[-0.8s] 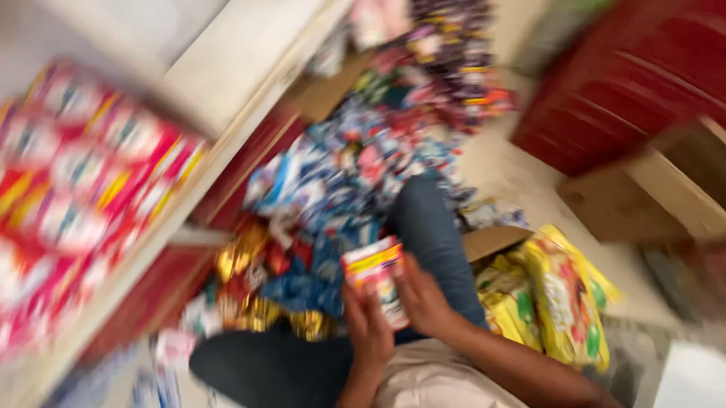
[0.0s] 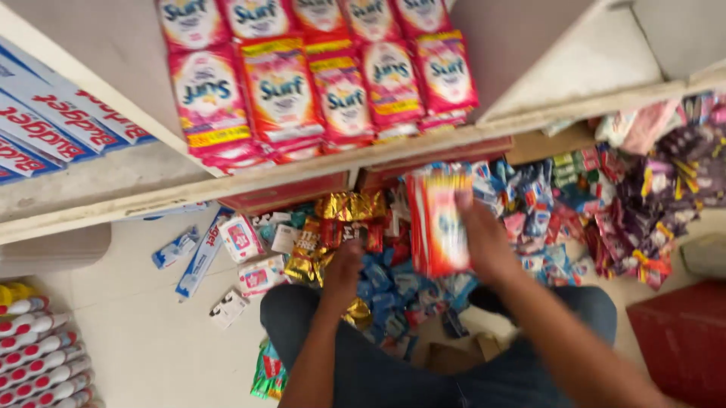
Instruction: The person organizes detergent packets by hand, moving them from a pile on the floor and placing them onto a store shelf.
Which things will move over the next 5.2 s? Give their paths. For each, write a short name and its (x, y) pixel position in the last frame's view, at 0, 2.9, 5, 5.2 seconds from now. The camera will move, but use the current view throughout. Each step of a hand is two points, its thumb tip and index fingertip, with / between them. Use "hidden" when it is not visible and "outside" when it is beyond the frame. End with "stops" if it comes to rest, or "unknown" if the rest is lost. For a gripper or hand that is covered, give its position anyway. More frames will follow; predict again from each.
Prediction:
red-orange Surf detergent packet bundle: (440, 222) outside hidden hidden
left hand: (354, 252)/(360, 243) (367, 253)/(369, 245) (608, 154)/(617, 114) (612, 151)/(621, 113)
right hand: (464, 196)/(444, 204) (404, 120)/(407, 103) (558, 147)/(570, 131) (581, 142)/(590, 138)

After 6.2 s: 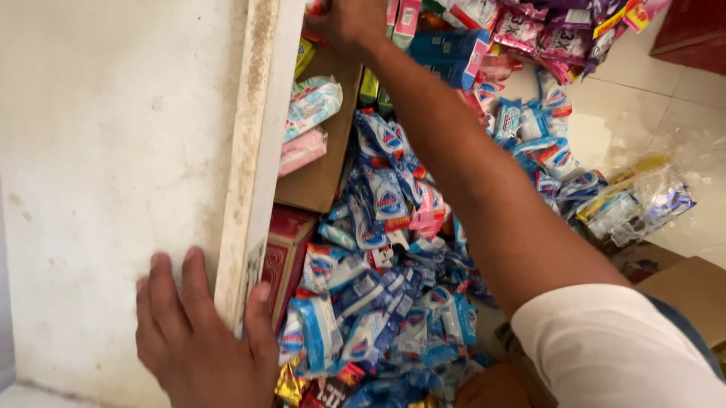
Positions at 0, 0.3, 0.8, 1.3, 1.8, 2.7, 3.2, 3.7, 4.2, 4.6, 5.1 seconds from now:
red-orange Surf detergent packet bundle: (316, 9) (370, 60) outside outside outside outside outside outside outside outside outside
left hand: (260, 287)/(192, 256) (240, 289)/(168, 261) outside outside outside outside outside outside outside outside outside
right hand: (302, 14)/(320, 3) (382, 69)/(392, 73) outside outside outside outside outside outside outside outside outside

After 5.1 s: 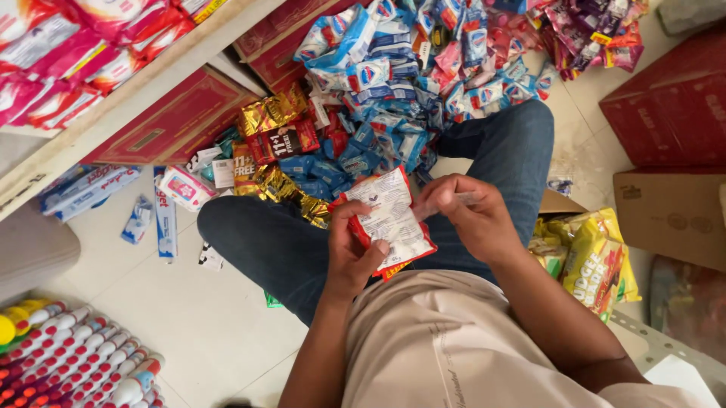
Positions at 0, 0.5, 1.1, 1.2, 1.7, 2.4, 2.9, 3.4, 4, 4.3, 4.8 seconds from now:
red-orange Surf detergent packet bundle: (386, 222) (376, 214) (375, 220) (375, 218) (377, 215) (381, 227) (374, 228) (384, 207) (376, 213) (379, 218) (384, 216)
strip of clear tape: (454, 202) (431, 201) (437, 220) (441, 214) (458, 185) (441, 187) (413, 203) (440, 202) (420, 218) (419, 212) (445, 189)
left hand: (383, 246)/(366, 210) (385, 248)/(372, 202) (391, 228)/(370, 197) (390, 225)/(368, 198) (385, 222)/(364, 195) (369, 236)/(330, 185) (362, 244)/(316, 181) (372, 226)/(351, 205) (375, 211)/(368, 192) (361, 214)/(364, 192) (394, 236)/(372, 198)
right hand: (443, 195)/(436, 207) (406, 222)/(411, 214) (402, 224)/(405, 219) (404, 220)/(407, 217) (421, 205)/(413, 203) (461, 169)/(448, 172) (409, 220)/(403, 217) (427, 213)/(421, 214) (402, 230)/(402, 225) (434, 201)/(426, 203) (446, 191)/(447, 195)

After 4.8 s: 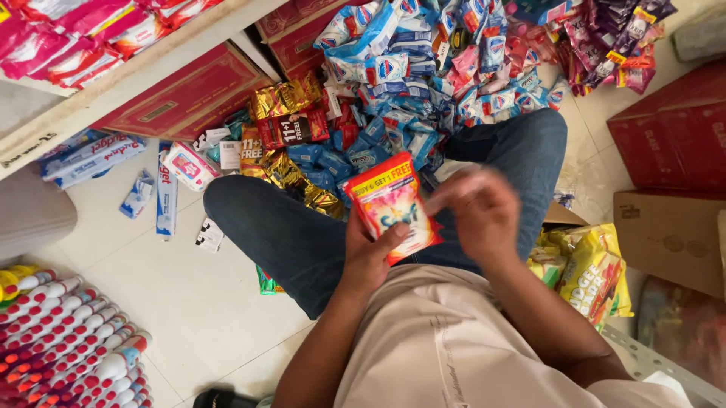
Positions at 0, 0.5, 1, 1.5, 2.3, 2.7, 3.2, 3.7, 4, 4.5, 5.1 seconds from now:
red-orange Surf detergent packet bundle: (394, 210) (362, 221) (363, 214) (367, 217) (428, 201) (421, 207) (424, 201) (417, 208) (412, 207) (437, 222) (381, 203)
left hand: (402, 230)/(383, 191) (337, 230)/(357, 203) (325, 212)/(363, 190) (346, 229)/(358, 191) (427, 225)/(410, 164) (400, 216)/(376, 146) (441, 247)/(391, 136) (408, 229)/(363, 132) (414, 247)/(367, 143) (406, 227)/(390, 140) (356, 202)/(366, 131)
right hand: (460, 189)/(461, 193) (438, 169)/(435, 151) (412, 238)/(413, 226) (401, 259)/(414, 239) (469, 188)/(436, 157) (465, 211)/(442, 131) (472, 202)/(454, 120) (459, 215)/(442, 125) (451, 210)/(436, 125) (470, 229)/(466, 124) (411, 245)/(413, 129)

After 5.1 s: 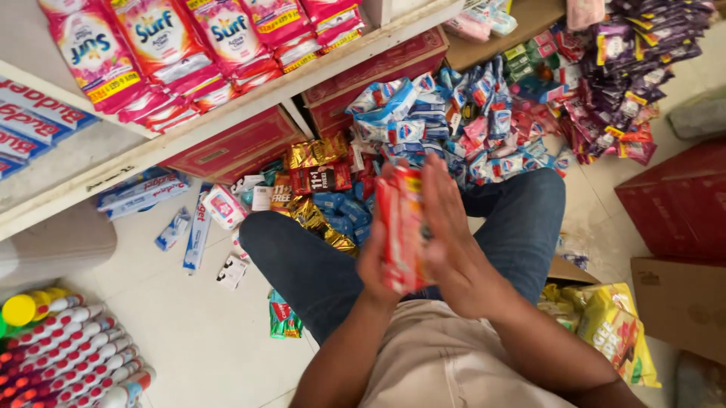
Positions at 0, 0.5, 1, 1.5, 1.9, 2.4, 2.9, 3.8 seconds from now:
red-orange Surf detergent packet bundle: (403, 229) (390, 223) (385, 239) (403, 221) (413, 217) (380, 241) (322, 131) (240, 30)
left hand: (381, 227)/(391, 173) (353, 214)/(393, 175) (367, 230)/(387, 182) (353, 224)/(369, 177) (367, 202)/(395, 180) (358, 223)/(363, 225) (279, 202)/(283, 185) (295, 200)/(306, 197)
right hand: (427, 259)/(431, 171) (398, 206)/(433, 138) (375, 226)/(395, 162) (443, 203)/(407, 207) (441, 204)/(423, 191) (388, 226)/(385, 222) (327, 99)/(333, 107) outside

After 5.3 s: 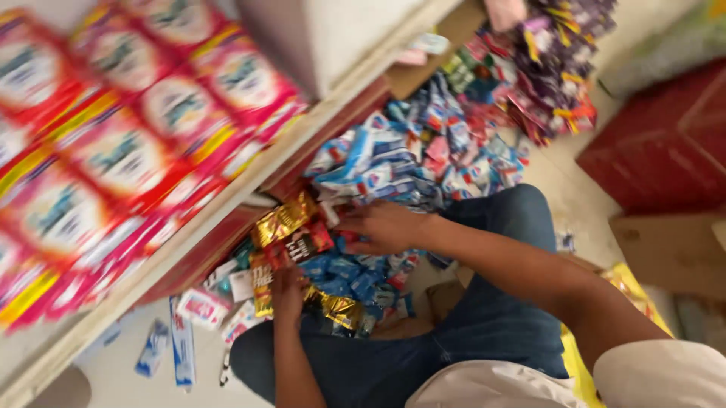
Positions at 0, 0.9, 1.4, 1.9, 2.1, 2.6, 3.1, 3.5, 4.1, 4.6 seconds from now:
red-orange Surf detergent packet bundle: hidden hidden hidden (527, 111) (518, 103) (405, 212) (370, 288) (390, 293) (393, 290) (384, 297)
left hand: (292, 267)/(297, 265) (384, 88)/(364, 63) (379, 101)/(357, 69) (387, 101)/(360, 64) (400, 83)/(366, 43) (381, 224)/(386, 232) (372, 279)/(359, 264) (396, 288)/(385, 270) (381, 281)/(376, 270) (368, 292)/(378, 261)
right hand: (351, 253)/(334, 230) (498, 153)/(500, 154) unknown

